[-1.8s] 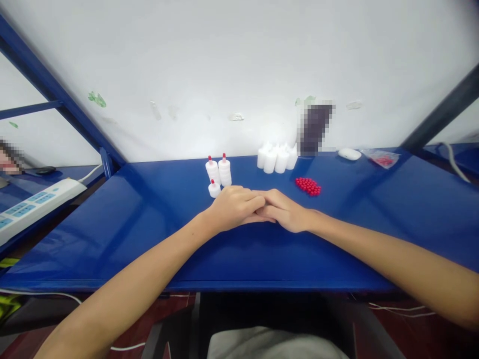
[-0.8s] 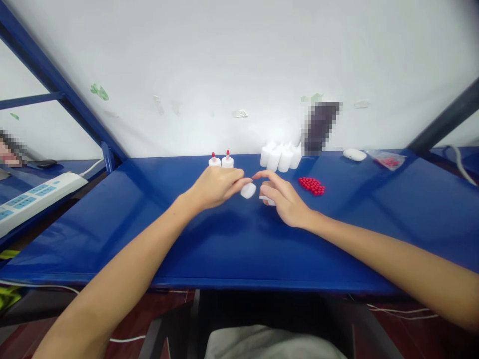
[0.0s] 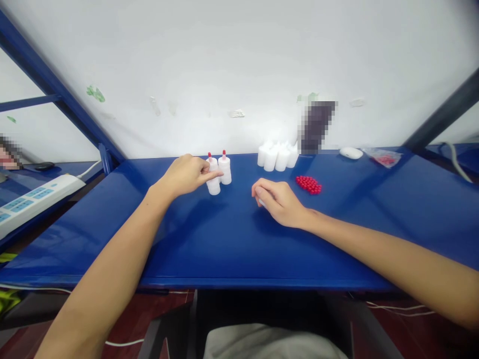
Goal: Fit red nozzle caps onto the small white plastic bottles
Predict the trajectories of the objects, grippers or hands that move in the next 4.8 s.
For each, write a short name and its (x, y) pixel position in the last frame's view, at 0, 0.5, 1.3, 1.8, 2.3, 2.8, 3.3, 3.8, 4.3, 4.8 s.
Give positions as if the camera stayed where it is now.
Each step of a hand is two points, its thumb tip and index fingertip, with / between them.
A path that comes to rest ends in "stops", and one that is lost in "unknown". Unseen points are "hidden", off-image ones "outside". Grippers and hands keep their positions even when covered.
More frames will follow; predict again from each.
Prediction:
small white plastic bottle: (214, 185) hidden hidden hidden (264, 191) hidden hidden hidden hidden (261, 198)
left hand: (223, 173)/(197, 180) (257, 190)/(235, 193) (267, 196)/(247, 195) (265, 194)/(255, 191) (256, 190)/(259, 189) (254, 194)/(262, 193) (255, 198)/(263, 195) (256, 195)/(262, 194) (207, 161)/(197, 171) (214, 167)/(201, 175)
right hand: (256, 189)/(255, 200) (252, 198)/(256, 206) (251, 202)/(252, 208) (252, 200)/(250, 204) (259, 192)/(263, 198) (258, 190)/(264, 198) (256, 192)/(262, 202) (257, 190)/(262, 201) (255, 191)/(251, 198) (252, 199)/(250, 203)

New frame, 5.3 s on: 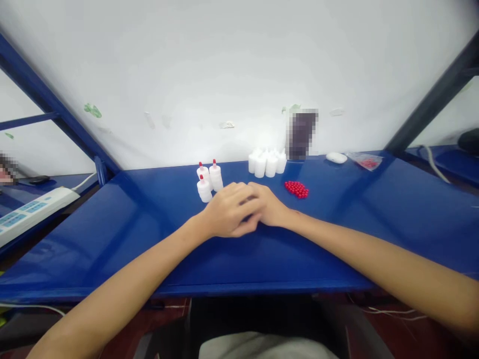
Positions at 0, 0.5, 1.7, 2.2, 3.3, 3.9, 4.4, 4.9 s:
left hand: (257, 214)/(262, 209) (286, 208)/(290, 209) (305, 187)/(305, 188) (228, 178)/(229, 183) (252, 208)/(242, 210) stops

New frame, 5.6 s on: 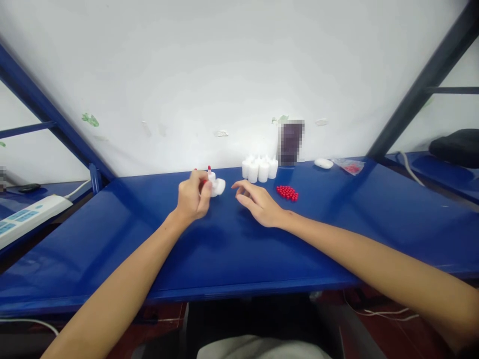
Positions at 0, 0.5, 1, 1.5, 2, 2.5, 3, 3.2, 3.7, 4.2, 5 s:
small white plastic bottle: (218, 186) (201, 198) (201, 197) (201, 197) (201, 197) (202, 199) (200, 194) stops
small white plastic bottle: hidden (263, 174) (261, 175) (259, 183) (244, 201) (242, 202) (238, 215) (236, 220) (234, 250) stops
red nozzle cap: hidden (186, 172) (193, 174) (193, 180) stops
left hand: (209, 183)/(209, 183) (191, 172)/(186, 177) (199, 176)/(195, 177) (196, 174)/(196, 174) (195, 174)/(195, 178) (202, 180)/(204, 182) (285, 193)/(283, 191) (277, 189)/(278, 181) (281, 193)/(278, 186) (283, 193)/(278, 189) (287, 192)/(277, 189)
right hand: (239, 197)/(232, 190) (262, 178)/(261, 166) (262, 179)/(259, 166) (259, 178)/(256, 177) (243, 196)/(238, 191) (238, 198)/(233, 199) (238, 220)/(232, 218) (238, 223)/(231, 218) (232, 255)/(231, 248) (233, 254)/(231, 250) (235, 256)/(231, 252)

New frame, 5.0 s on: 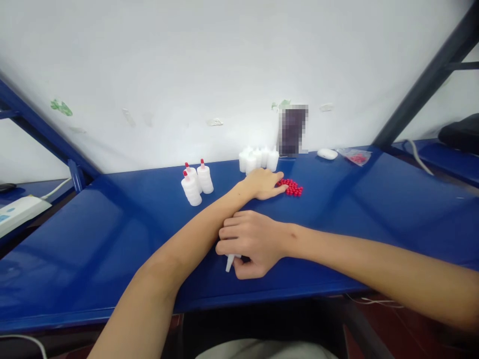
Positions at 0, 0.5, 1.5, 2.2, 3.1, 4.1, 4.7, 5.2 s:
small white plastic bottle: (232, 258) (230, 258) (230, 257) (232, 251) (234, 240) (241, 198) (241, 197) (241, 207)
left hand: (289, 187)/(278, 184) (292, 186)/(278, 184) (289, 185)/(275, 186) (288, 186)/(273, 186) (262, 181)/(249, 193) (230, 186)/(219, 203) (230, 190)/(220, 212) (234, 198)/(222, 214)
right hand: (232, 262)/(228, 257) (231, 261)/(228, 257) (231, 261)/(225, 256) (231, 255)/(225, 251) (234, 245)/(226, 243) (231, 200)/(231, 202) (232, 199)/(234, 204) (233, 196)/(242, 209)

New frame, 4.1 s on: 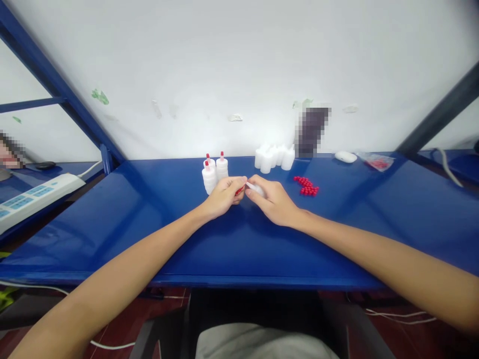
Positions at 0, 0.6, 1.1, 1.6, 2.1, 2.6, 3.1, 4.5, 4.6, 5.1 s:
small white plastic bottle: (257, 189) (257, 189) (257, 198) (260, 197) (256, 199) (228, 200) (224, 197) hidden hidden hidden
red nozzle cap: (239, 192) hidden hidden hidden (245, 196) (222, 196) (221, 191) hidden hidden hidden
left hand: (249, 177)/(236, 193) (249, 181)/(237, 201) (251, 189)/(238, 203) (250, 205)/(245, 213) (247, 201)/(236, 207) (224, 202)/(209, 203) (224, 195)/(206, 198) (253, 207)/(242, 213) (253, 208)/(242, 213) (259, 212)/(246, 211)
right hand: (247, 191)/(247, 193) (249, 189)/(249, 195) (251, 186)/(257, 201) (248, 198)/(258, 209) (248, 193)/(261, 206) (246, 191)/(263, 203) (247, 190)/(261, 204) (250, 207)/(255, 213) stops

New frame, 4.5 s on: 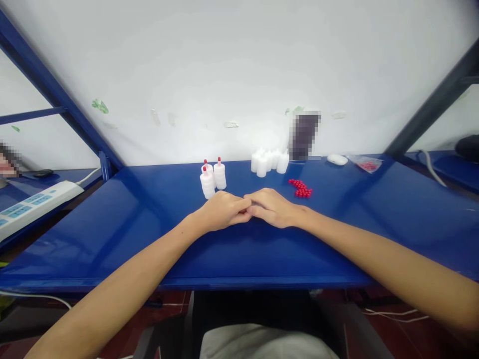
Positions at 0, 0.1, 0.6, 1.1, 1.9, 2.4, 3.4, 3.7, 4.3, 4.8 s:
small white plastic bottle: hidden hidden hidden hidden (221, 199) (222, 199) (260, 215) (256, 217) hidden hidden
left hand: (250, 211)/(240, 216) (250, 211)/(240, 216) (256, 215)/(243, 214) (253, 213)/(241, 214) (223, 193)/(202, 201) (232, 186)/(215, 194) (255, 209)/(240, 210) (258, 216)/(241, 214) stops
right hand: (247, 210)/(252, 216) (246, 210)/(252, 216) (245, 212)/(251, 218) (246, 210)/(254, 215) (242, 203)/(245, 207) (244, 195)/(248, 209) (247, 202)/(254, 225) (246, 209)/(256, 226) (246, 210)/(255, 224) (249, 210)/(256, 219)

